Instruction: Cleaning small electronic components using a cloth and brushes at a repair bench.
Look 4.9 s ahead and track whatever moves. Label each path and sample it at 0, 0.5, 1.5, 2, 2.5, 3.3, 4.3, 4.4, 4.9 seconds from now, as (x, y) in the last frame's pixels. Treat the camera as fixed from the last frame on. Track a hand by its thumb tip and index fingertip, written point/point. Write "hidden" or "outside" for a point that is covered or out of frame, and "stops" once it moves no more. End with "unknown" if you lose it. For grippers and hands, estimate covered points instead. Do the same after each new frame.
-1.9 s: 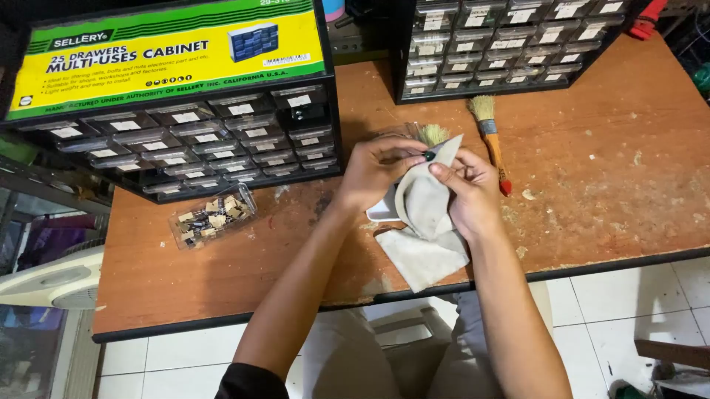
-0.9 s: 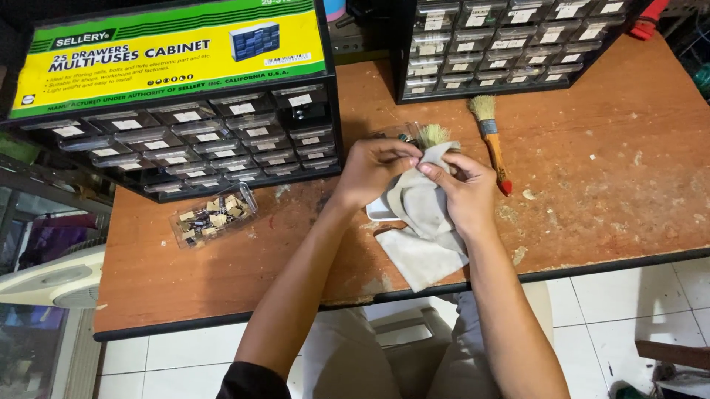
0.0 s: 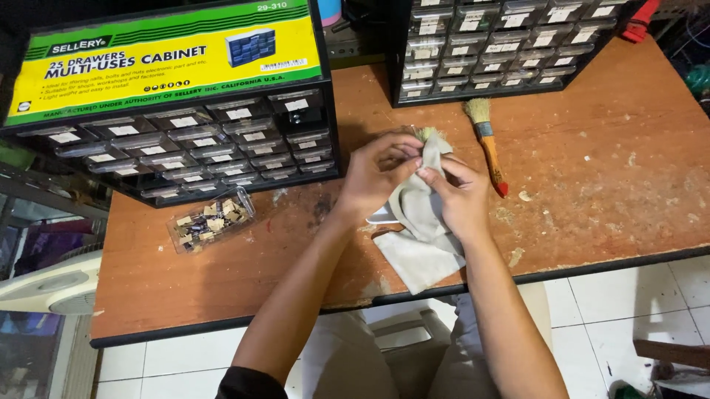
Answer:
dark green capacitor: hidden (413, 145) (409, 149) (394, 129) hidden hidden hidden hidden hidden
dark green capacitor: hidden (397, 190) (397, 190) (397, 190) (397, 190) hidden (394, 167) (396, 166) (409, 162)
left hand: (423, 162)/(419, 142) (409, 144)/(413, 130) (407, 153)/(412, 136) (395, 139)/(400, 113) (393, 144)/(406, 131) (413, 164)/(407, 149) (403, 148)/(412, 159) (414, 149)/(415, 161) (412, 161)/(419, 152)
right hand: (416, 170)/(420, 167) (441, 154)/(440, 161) (444, 156)/(446, 153) (435, 163)/(433, 170) (466, 149)/(463, 158) (476, 147)/(472, 150) (434, 163)/(448, 148) (428, 165)/(446, 149) (416, 176)/(427, 162)

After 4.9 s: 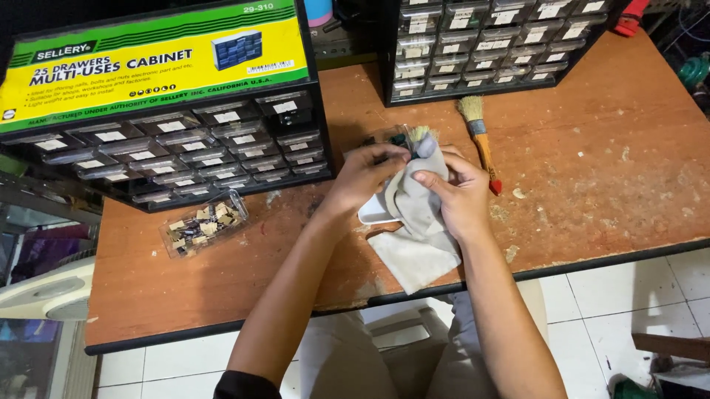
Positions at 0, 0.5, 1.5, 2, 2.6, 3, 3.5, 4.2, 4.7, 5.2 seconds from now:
dark green capacitor: (402, 162) (416, 157) (416, 176) (423, 173) (422, 169) (420, 166) (419, 162) (418, 161) (415, 163) (410, 157)
left hand: (405, 160)/(413, 151) (410, 155)/(412, 149) (414, 186)/(418, 171) (413, 176)/(416, 165) (403, 169)/(407, 158) (401, 168)/(402, 171) (409, 170)/(415, 154) (420, 168)/(418, 151) (415, 169)/(414, 155) (402, 166)/(404, 153)
right hand: (409, 175)/(420, 160) (428, 164)/(431, 156) (431, 175)/(430, 168) (437, 175)/(433, 165) (414, 170)/(422, 173) (402, 178)/(411, 172) (420, 167)/(422, 178) (418, 163)/(427, 167) (428, 157)/(432, 165) (434, 149)/(441, 160)

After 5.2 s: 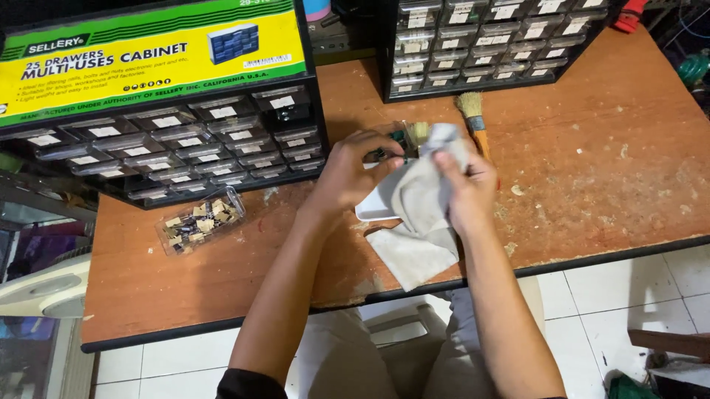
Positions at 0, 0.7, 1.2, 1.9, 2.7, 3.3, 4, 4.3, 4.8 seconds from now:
light grey cleaning cloth: (422, 211) (412, 220) (419, 214) (418, 216) (422, 217) (422, 219) (442, 210) (438, 210) (422, 205)
dark green capacitor: (410, 152) (402, 143) (414, 162) (412, 169) (412, 174) (413, 175) hidden hidden hidden
green capacitor with yellow stripe: hidden hidden hidden hidden (368, 164) (374, 170) (390, 158) (396, 153) (406, 145)
left hand: (402, 162)/(404, 149) (418, 151)/(420, 141) (418, 167)/(413, 183) (408, 166)/(402, 184) (402, 178)/(406, 165) (406, 183)/(412, 178) (382, 136)/(377, 138) (358, 125)/(381, 113) (411, 151)/(412, 126)
right hand: (434, 145)/(441, 155) (406, 161)/(414, 182) (428, 162)/(427, 158) (406, 179)/(421, 176) (416, 178)/(423, 172) (420, 173)/(426, 171) (481, 136)/(482, 136) (468, 137)/(469, 136) (460, 162)/(447, 142)

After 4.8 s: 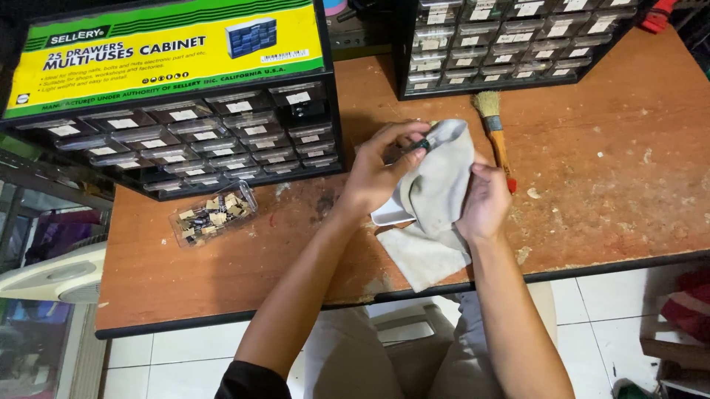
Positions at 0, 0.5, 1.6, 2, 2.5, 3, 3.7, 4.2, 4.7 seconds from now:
light grey cleaning cloth: (434, 206) (429, 218) (433, 218) (433, 218) (432, 218) (431, 218) (433, 221) (431, 221) (425, 215)
green capacitor with yellow stripe: (420, 145) (433, 157) (435, 160) (435, 161) (437, 163) (431, 161) (434, 161) (431, 155) (431, 145)
left hand: (425, 151)/(427, 125) (434, 157)/(429, 147) (431, 166)/(434, 149) (430, 168)/(434, 151) (429, 172)/(433, 155) (424, 169)/(426, 152) (427, 170)/(431, 153) (426, 167)/(431, 144) (427, 153)/(431, 133)
right hand: (475, 164)/(463, 143) (430, 164)/(436, 156) (448, 174)/(447, 157) (448, 168)/(447, 155) (450, 168)/(447, 153) (443, 165)/(439, 151) (433, 176)/(442, 153) (431, 166)/(447, 154) (441, 154)/(441, 143)

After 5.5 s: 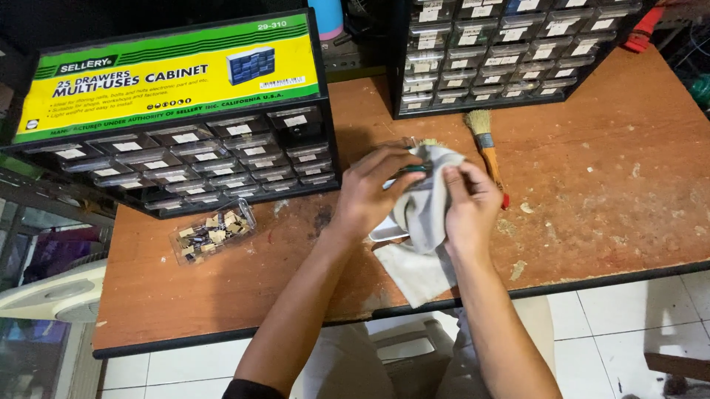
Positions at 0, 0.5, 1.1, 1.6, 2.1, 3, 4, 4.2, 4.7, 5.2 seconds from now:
light grey cleaning cloth: (424, 226) (449, 218) (441, 223) (430, 241) (432, 245) (422, 286) stops
clear plastic drawer of green capacitors: (392, 157) (392, 157) (392, 157) (392, 171) (394, 181) (366, 240) (269, 300) (262, 294) (245, 244) (244, 232)
left hand: (421, 171)/(421, 160) (389, 155)/(396, 150) (409, 184)/(396, 144) (409, 175)/(397, 150) (382, 178)/(399, 150) (334, 218)/(303, 176) (245, 252)/(279, 217) (247, 251)/(273, 213) (278, 224)/(284, 177) (270, 205)/(283, 164)
right hand: (445, 165)/(441, 162) (496, 152)/(493, 154) (482, 159)/(482, 164) (448, 178)/(450, 171) (428, 179)/(427, 172) (413, 226)/(416, 230) (314, 277)/(352, 245) (305, 273)/(345, 240) (299, 221)/(341, 201) (289, 207)/(341, 194)

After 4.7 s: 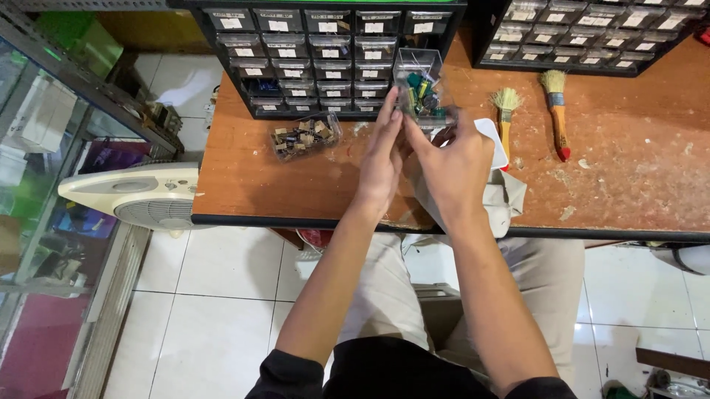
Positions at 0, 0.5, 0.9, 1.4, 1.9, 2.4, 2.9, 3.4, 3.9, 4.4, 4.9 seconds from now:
light grey cleaning cloth: (491, 203) (491, 203) (491, 203) (491, 203) (491, 203) (491, 203) (491, 203) (491, 203) (491, 203) (491, 203) (454, 181)
clear plastic drawer of green capacitors: (420, 89) (426, 77) (424, 84) (425, 92) (428, 89) (428, 73) (427, 65) (423, 72) (422, 56) (421, 48) (419, 51)
left hand: (397, 113)/(394, 84) (395, 95)/(395, 73) (434, 78)/(407, 83) (432, 65)/(395, 96) (410, 66)/(407, 91) (406, 50)/(402, 74) (399, 43)/(391, 76) (399, 82)/(399, 51) (406, 76)/(401, 46) (418, 87)/(408, 54) (319, 159)/(278, 113)
right hand: (405, 121)/(442, 113) (406, 103)/(447, 103) (397, 111)/(441, 112) (404, 126)/(444, 121) (405, 120)/(446, 119) (403, 96)/(444, 111) (402, 79)/(451, 88) (398, 100)/(440, 103) (403, 71)/(448, 64) (417, 48)/(459, 47) (442, 126)/(450, 119)

